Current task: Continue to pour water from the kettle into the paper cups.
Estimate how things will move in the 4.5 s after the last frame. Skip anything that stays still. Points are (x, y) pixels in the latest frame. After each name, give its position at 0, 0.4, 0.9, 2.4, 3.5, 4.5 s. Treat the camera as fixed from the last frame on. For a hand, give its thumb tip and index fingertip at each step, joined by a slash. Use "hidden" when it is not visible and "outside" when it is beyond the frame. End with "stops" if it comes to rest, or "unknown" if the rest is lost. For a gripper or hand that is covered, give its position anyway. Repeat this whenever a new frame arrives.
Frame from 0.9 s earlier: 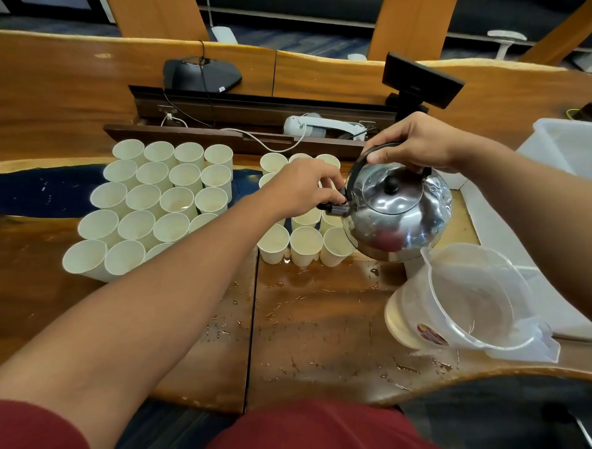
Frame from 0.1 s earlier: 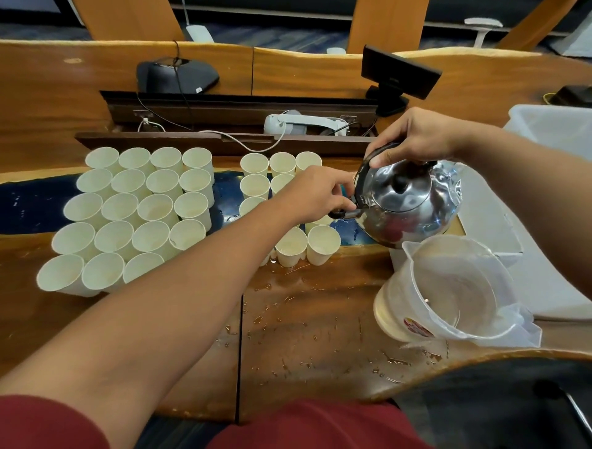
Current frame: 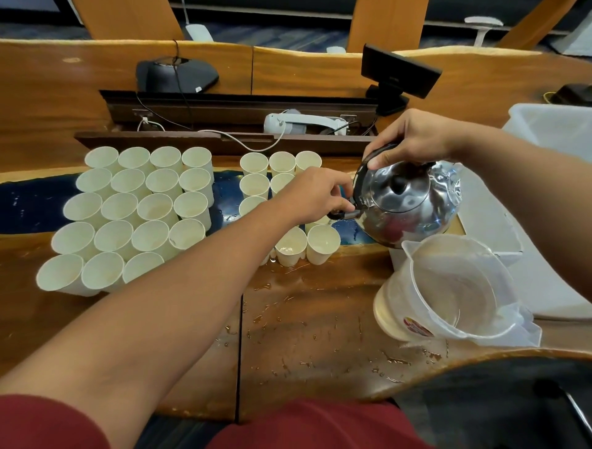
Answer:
shiny steel kettle with black handle: (407, 199) (407, 201) (408, 202) (384, 197) (315, 349) (312, 346)
left hand: (353, 207)/(348, 201) (353, 210)/(349, 204) (353, 210)/(350, 204) (342, 176)/(343, 168) (269, 295)/(273, 284) (290, 328)/(267, 281)
right hand: (370, 167)/(363, 161) (369, 171)/(361, 165) (372, 170)/(364, 166) (382, 148)/(375, 136) (309, 287)/(308, 273) (316, 290)/(329, 306)

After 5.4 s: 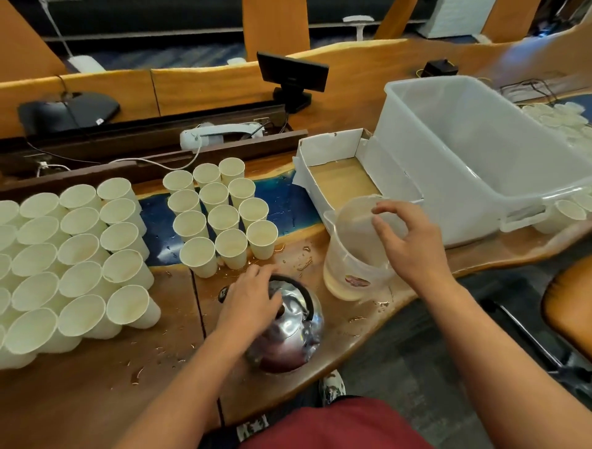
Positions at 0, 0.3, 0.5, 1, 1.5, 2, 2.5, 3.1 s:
shiny steel kettle with black handle: (282, 324) (280, 324) (281, 296) (327, 155) (372, 160) (365, 170) (361, 182) (358, 184)
left hand: (281, 289)/(279, 265) (280, 294)/(268, 296) (291, 274)/(281, 275) (357, 80)/(352, 67) (363, 131)/(348, 115) (355, 161)/(340, 146) (353, 186)/(347, 185) (348, 192)/(344, 189)
right hand: (375, 219)/(371, 210) (334, 232)/(327, 223) (289, 262)/(277, 236) (356, 78)/(356, 98) (392, 100)/(393, 118) (387, 130)/(383, 142) (373, 152)/(370, 161) (366, 159)/(365, 166)

